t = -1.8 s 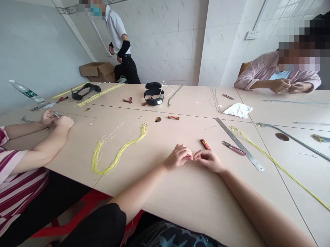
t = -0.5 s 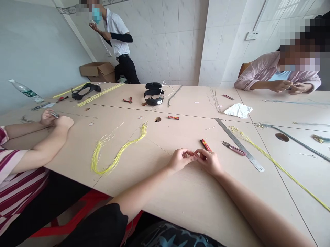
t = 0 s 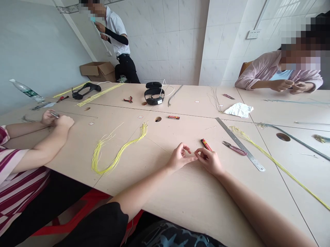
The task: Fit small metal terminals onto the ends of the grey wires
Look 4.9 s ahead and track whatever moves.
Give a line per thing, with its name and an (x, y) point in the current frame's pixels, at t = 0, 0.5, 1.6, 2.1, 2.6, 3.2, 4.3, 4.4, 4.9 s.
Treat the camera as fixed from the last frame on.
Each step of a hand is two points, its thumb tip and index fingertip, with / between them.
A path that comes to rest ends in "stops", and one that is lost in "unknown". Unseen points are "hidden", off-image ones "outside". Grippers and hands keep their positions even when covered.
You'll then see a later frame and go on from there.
left hand: (198, 158)/(190, 152) (198, 158)/(194, 156) (194, 153)/(190, 158) (196, 155)/(190, 160) (195, 156)/(192, 159) stops

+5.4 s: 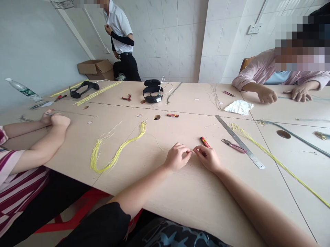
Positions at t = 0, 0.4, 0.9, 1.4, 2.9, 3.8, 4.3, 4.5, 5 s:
thin yellow wire: (165, 152) (163, 151) (162, 149) (163, 150) (163, 149) (162, 149) stops
left hand: (191, 151)/(191, 156) (190, 152)/(189, 156) (191, 152)/(190, 157) (191, 153)/(190, 158) (189, 154)/(186, 158) (187, 149)/(185, 154) stops
right hand: (194, 150)/(193, 153) (194, 150)/(193, 153) (193, 151)/(193, 154) (194, 152)/(194, 155) (195, 152)/(196, 154) (196, 148)/(198, 153) (194, 150)/(193, 153) (198, 147)/(199, 153) (229, 145)/(230, 148)

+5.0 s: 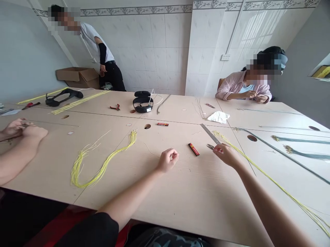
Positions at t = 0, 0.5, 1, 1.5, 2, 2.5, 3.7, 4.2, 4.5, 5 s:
red lighter: (194, 149) (192, 147) (194, 149) (189, 150) (186, 150) (187, 150) (184, 149) (184, 149) (185, 149) (191, 148)
left hand: (178, 154)/(175, 159) (177, 154)/(174, 159) (175, 151)/(172, 157) (177, 145)/(175, 151) (178, 147)/(177, 153) stops
right hand: (213, 150)/(214, 152) (190, 148)/(193, 148) (194, 141)/(193, 151) (188, 143)/(188, 152) (186, 147)/(188, 155) (186, 148)/(188, 155) (183, 148)/(187, 155) (182, 148)/(188, 155) (185, 146)/(187, 155) (181, 146)/(181, 149)

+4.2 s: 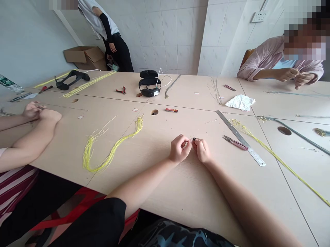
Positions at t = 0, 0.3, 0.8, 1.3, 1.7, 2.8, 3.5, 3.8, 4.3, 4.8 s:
red lighter: (195, 141) (197, 141) (204, 141) (204, 140) (203, 140) stops
thin yellow wire: (164, 144) (164, 144) (164, 144) (164, 145) (164, 145) (169, 144) (215, 127) (284, 128) (286, 150) (287, 166)
left hand: (190, 140)/(187, 147) (191, 140)/(186, 147) (191, 140)/(186, 147) (191, 140)/(186, 146) (192, 140)/(186, 146) (193, 140)/(190, 145) (191, 140)/(189, 135) (190, 140)/(188, 136) (190, 140)/(188, 136) (191, 141)/(190, 137)
right hand: (193, 139)/(199, 147) (196, 137)/(199, 147) (192, 137)/(192, 140) (193, 136)/(193, 139) (193, 136)/(193, 139) (195, 138)/(192, 139) (248, 110)/(246, 113) unknown

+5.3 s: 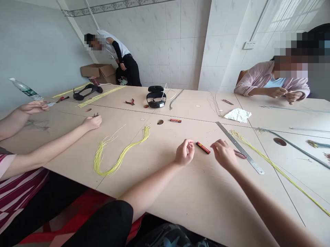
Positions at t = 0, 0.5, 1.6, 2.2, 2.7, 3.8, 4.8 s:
thin yellow wire: hidden hidden hidden (129, 146) hidden (162, 151) (169, 156)
left hand: (192, 148)/(194, 144) (153, 137)/(153, 135) (136, 135)/(138, 135) (140, 133)/(141, 135) unknown
right hand: (213, 146)/(211, 148) (194, 164)/(193, 164) (195, 163)/(193, 164) (195, 164)/(193, 163) (195, 164)/(192, 163) (206, 157)/(204, 158) (199, 159)/(200, 157)

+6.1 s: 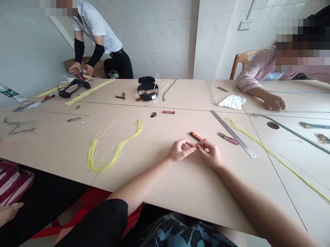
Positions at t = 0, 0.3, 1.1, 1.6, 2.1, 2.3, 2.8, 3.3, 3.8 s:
red lighter: (196, 137) (196, 137) (199, 133) (206, 137) (203, 142) (202, 141) (202, 140) (202, 140) (199, 141)
thin yellow wire: (164, 146) (164, 146) (162, 145) (163, 140) (168, 142) stops
left hand: (197, 149)/(191, 149) (194, 146)/(192, 150) (189, 140)/(184, 145) (189, 129)/(183, 135) (193, 137)/(188, 144) stops
right hand: (197, 145)/(195, 148) (196, 145)/(195, 148) (201, 137)/(198, 136) (204, 132)/(206, 140) (202, 139)/(204, 147) (202, 139)/(203, 148) (200, 137)/(204, 146) (199, 137)/(203, 146) (198, 139)/(202, 147)

